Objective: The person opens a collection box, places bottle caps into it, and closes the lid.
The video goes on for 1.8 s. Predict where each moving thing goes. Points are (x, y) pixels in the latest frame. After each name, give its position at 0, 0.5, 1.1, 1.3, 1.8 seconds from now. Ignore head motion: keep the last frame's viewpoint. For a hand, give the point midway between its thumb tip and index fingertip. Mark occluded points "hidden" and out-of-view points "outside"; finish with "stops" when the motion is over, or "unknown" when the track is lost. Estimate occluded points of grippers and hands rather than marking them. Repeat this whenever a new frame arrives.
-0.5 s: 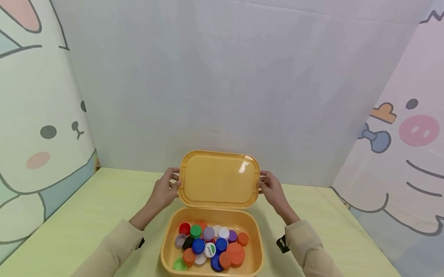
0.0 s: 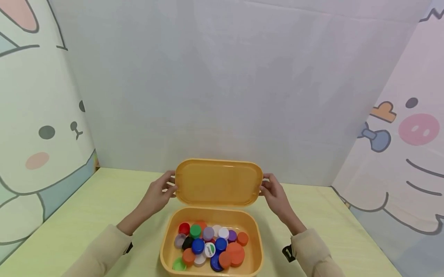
yellow plastic box lid: (219, 182) (218, 194) (215, 221) (214, 227) hidden
left hand: (178, 184) (174, 196) (169, 221) (169, 227) unknown
right hand: (260, 184) (260, 201) (256, 230) (256, 234) unknown

